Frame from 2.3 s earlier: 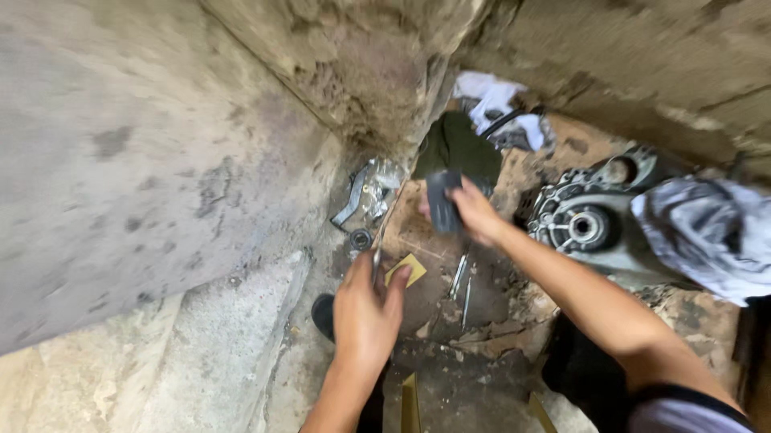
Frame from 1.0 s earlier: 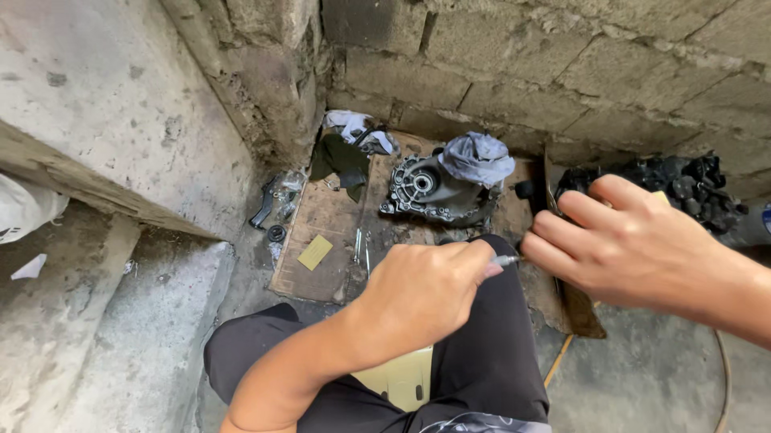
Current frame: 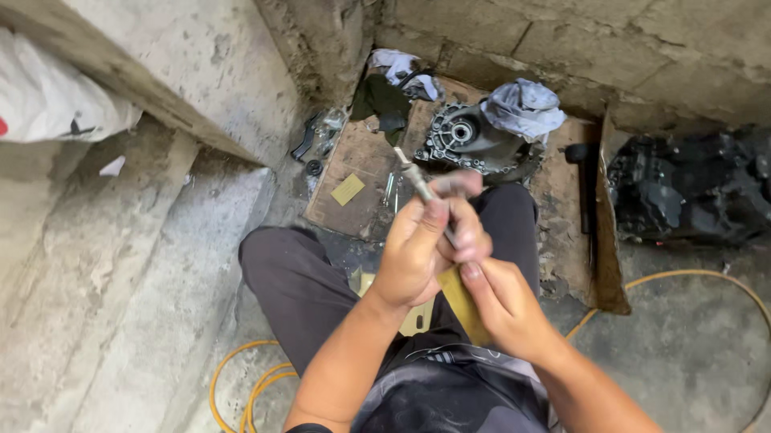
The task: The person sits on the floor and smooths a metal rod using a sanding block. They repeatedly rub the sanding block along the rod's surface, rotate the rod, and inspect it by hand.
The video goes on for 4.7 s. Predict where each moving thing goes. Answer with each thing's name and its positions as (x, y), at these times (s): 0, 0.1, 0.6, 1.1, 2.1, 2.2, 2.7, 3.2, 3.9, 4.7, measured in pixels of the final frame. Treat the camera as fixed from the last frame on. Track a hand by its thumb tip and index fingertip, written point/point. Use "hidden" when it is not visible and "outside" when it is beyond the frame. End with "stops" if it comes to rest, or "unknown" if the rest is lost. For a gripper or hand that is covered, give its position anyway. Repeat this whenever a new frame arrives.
silver metal rod: (436, 206) (444, 207) (435, 207) (421, 201) (413, 198) (386, 191) (441, 212) (439, 210) (429, 194) (395, 133)
gray sandpaper with yellow backing: (465, 303) (475, 329) (459, 298) (451, 304) (468, 303) (484, 296) (461, 301) (488, 332) (443, 258) (408, 183)
left hand: (443, 200)/(478, 192) (450, 198)/(466, 223) (438, 207)/(452, 210) (430, 199)/(444, 208) (412, 196)/(425, 196) (386, 192)/(404, 192) (452, 214)/(454, 209) (445, 213)/(453, 215) (438, 195)/(439, 196) (366, 74)/(384, 94)
right hand: (471, 270)/(471, 289) (467, 272)/(449, 297) (463, 264)/(465, 286) (456, 266)/(455, 283) (474, 257)/(443, 274) (486, 244)/(446, 267) (460, 265)/(463, 287) (470, 275)/(459, 310) (446, 245)/(460, 256) (398, 151)/(409, 164)

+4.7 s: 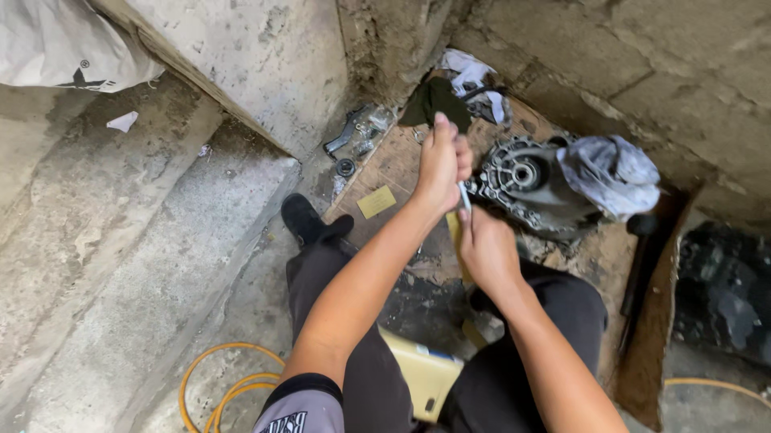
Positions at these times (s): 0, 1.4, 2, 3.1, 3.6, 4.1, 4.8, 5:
silver metal rod: (459, 178) (424, 150) (429, 149) (428, 142) (427, 143) (426, 140) (412, 137) (422, 134)
gray sandpaper with yellow backing: (458, 241) (467, 232) (433, 199) (445, 221) (445, 224) (447, 231) (452, 206) (436, 213)
left hand: (444, 98)/(459, 127) (402, 80)/(419, 100) (397, 82)/(415, 102) (403, 62)/(426, 90) (400, 65)/(419, 93) (405, 62)/(424, 88) (382, 57)/(403, 81) (396, 57)/(417, 83)
right hand: (457, 200)/(464, 216) (441, 178)/(438, 202) (427, 183)/(438, 197) (430, 175)/(437, 203) (433, 182)/(436, 211) (435, 182)/(428, 210) (446, 156)/(414, 179) (427, 174)/(424, 196)

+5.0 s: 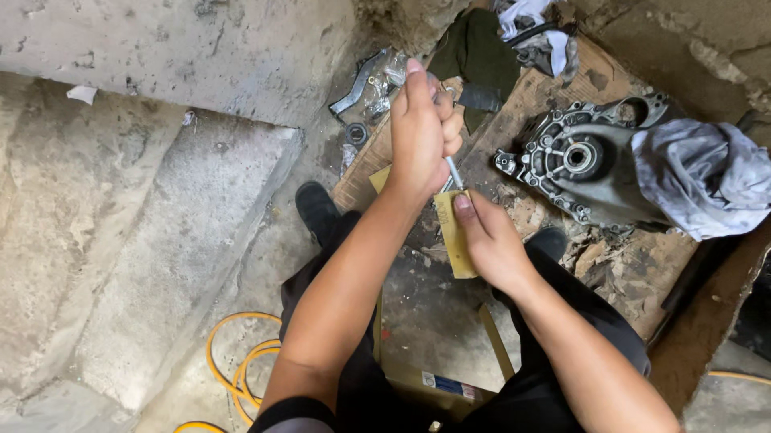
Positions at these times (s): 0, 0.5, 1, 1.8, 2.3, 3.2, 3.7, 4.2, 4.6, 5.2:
silver metal rod: (443, 147) (441, 147) (448, 147) (448, 145) (453, 134) (430, 186) (422, 249) (434, 299) (451, 312) (447, 372)
gray sandpaper with yellow backing: (457, 236) (462, 236) (470, 196) (478, 186) (473, 194) (484, 250) (496, 262) (529, 285) (522, 340) outside
left hand: (411, 28)/(440, 70) (401, 37)/(434, 73) (388, 47)/(430, 74) (375, 49)/(417, 80) (391, 13)/(431, 56) (467, 210)/(492, 184) (428, 254)/(431, 257) (434, 276)/(440, 277) (441, 321)/(453, 312) (442, 380)/(453, 373)
right hand: (449, 186)/(444, 209) (454, 172)/(455, 187) (465, 178)/(482, 174) (478, 175)/(478, 151) (478, 151)/(478, 150) (439, 213)/(430, 208) (449, 249)/(438, 236) (472, 291)/(465, 289) (525, 353)/(522, 339) outside/(518, 426)

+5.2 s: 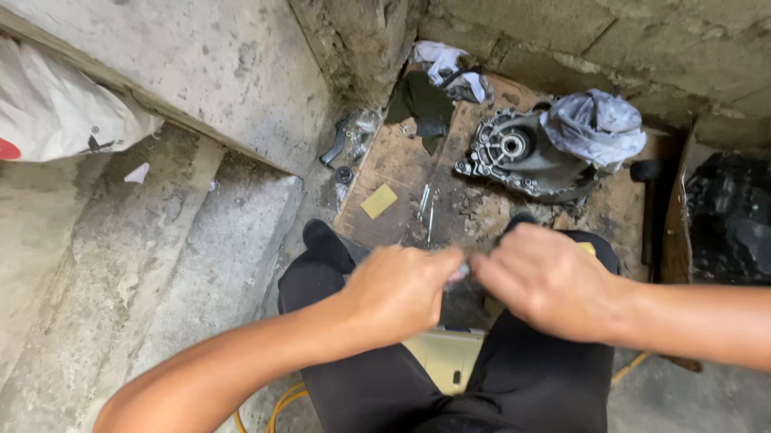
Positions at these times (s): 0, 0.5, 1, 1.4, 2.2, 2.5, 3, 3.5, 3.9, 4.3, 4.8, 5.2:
silver metal rod: (440, 273) (398, 260) (482, 293) (477, 278) (417, 225) (410, 206) (429, 237) (459, 225) (467, 225) (471, 222) (496, 277) (491, 289)
gray sandpaper with yellow backing: (554, 259) (595, 263) (564, 305) (533, 328) (617, 224) (470, 182) (481, 206) (502, 255) (522, 242) (532, 218) (585, 249) (594, 288)
left hand: (438, 281)/(444, 272) (394, 270)/(396, 268) (480, 294)/(485, 296) (524, 312)/(509, 280) (442, 215)/(443, 201) (448, 199)/(418, 173) (450, 204)/(445, 219) (501, 238)/(492, 234) (508, 225)/(504, 224) (469, 230)/(470, 234) (494, 272)/(514, 288) (501, 298)/(502, 280)
right hand: (498, 285)/(489, 266) (590, 256)/(584, 239) (577, 253)/(557, 250) (547, 297)/(500, 268) (505, 206)/(506, 206) (469, 173)/(482, 172) (517, 196)/(510, 188) (575, 250)/(516, 216) (542, 210)/(511, 198) (541, 194)/(519, 185) (640, 227)/(561, 206) (572, 314)/(562, 252)

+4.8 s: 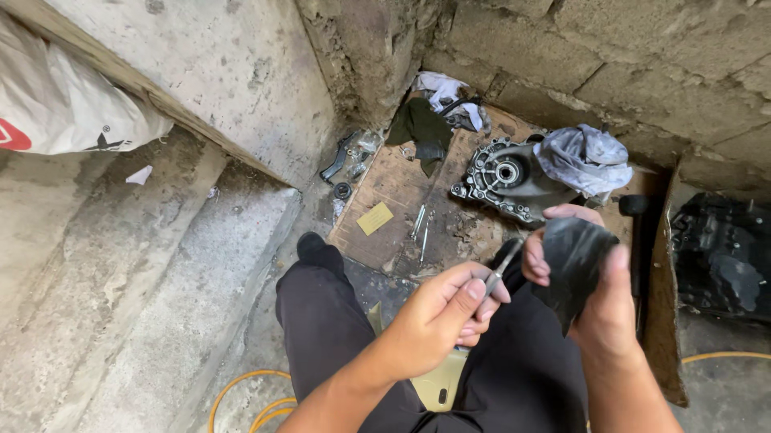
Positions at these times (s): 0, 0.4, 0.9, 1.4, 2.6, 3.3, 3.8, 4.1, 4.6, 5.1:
silver metal rod: (487, 289) (482, 299) (483, 312) (486, 324) (479, 325) (455, 314) (451, 323) (444, 317) (453, 318) (454, 317)
gray sandpaper with yellow backing: (573, 267) (580, 302) (630, 268) (616, 281) (610, 310) (533, 316) (521, 316) (533, 300) (573, 292) (616, 293)
left hand: (485, 284)/(505, 301) (492, 307)/(493, 290) (504, 324)/(478, 325) (489, 328)/(477, 343) (485, 332)/(463, 341) (475, 328)/(480, 311) (486, 337)/(473, 328) (481, 333)/(464, 327) (497, 334)/(468, 331) (501, 330)/(473, 329)
right hand: (625, 246)/(552, 226) (560, 327)/(551, 266) (569, 304)/(532, 272) (568, 314)/(544, 292) (559, 347)/(535, 292) (558, 333)/(551, 290) (524, 346)/(526, 297) (523, 322)/(533, 284) (534, 320)/(549, 310) (532, 309)/(522, 279)

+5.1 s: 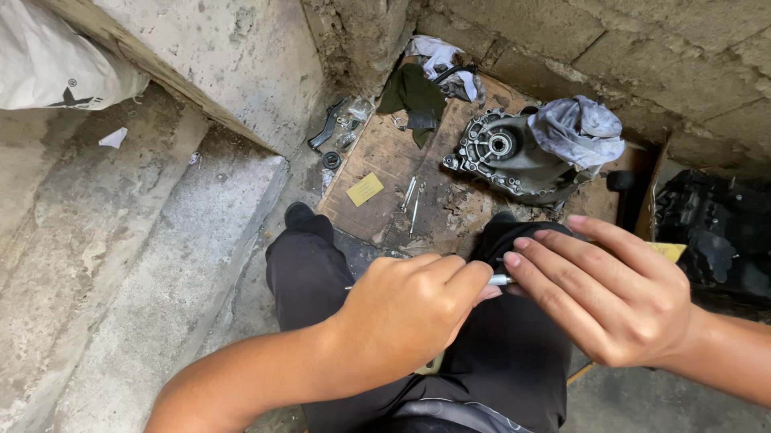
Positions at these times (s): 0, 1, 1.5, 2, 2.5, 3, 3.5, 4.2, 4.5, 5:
silver metal rod: (446, 283) (436, 283) (418, 281) (443, 301) (442, 291) (426, 260) (463, 316) (481, 313) (469, 278) (452, 282)
gray sandpaper with yellow backing: (608, 259) (518, 297) (508, 306) (597, 281) (605, 266) (597, 286) (564, 353) (585, 274) (537, 334) (504, 346)
left hand: (493, 296)/(465, 294) (482, 299)/(450, 295) (453, 287)/(449, 279) (450, 303)/(430, 317) (445, 298)/(427, 305) (439, 252)/(424, 286) (460, 301)/(469, 323) (484, 304)/(493, 331) (504, 329)/(485, 281) (501, 290)/(496, 303)
right hand: (524, 275)/(516, 245) (523, 290)/(527, 281) (515, 302)/(516, 289) (524, 299)/(498, 271) (531, 297)/(506, 270) (600, 238)/(572, 245) (525, 341)/(530, 304) (590, 264)/(587, 209) (570, 293)/(552, 285) (530, 317)/(524, 302)

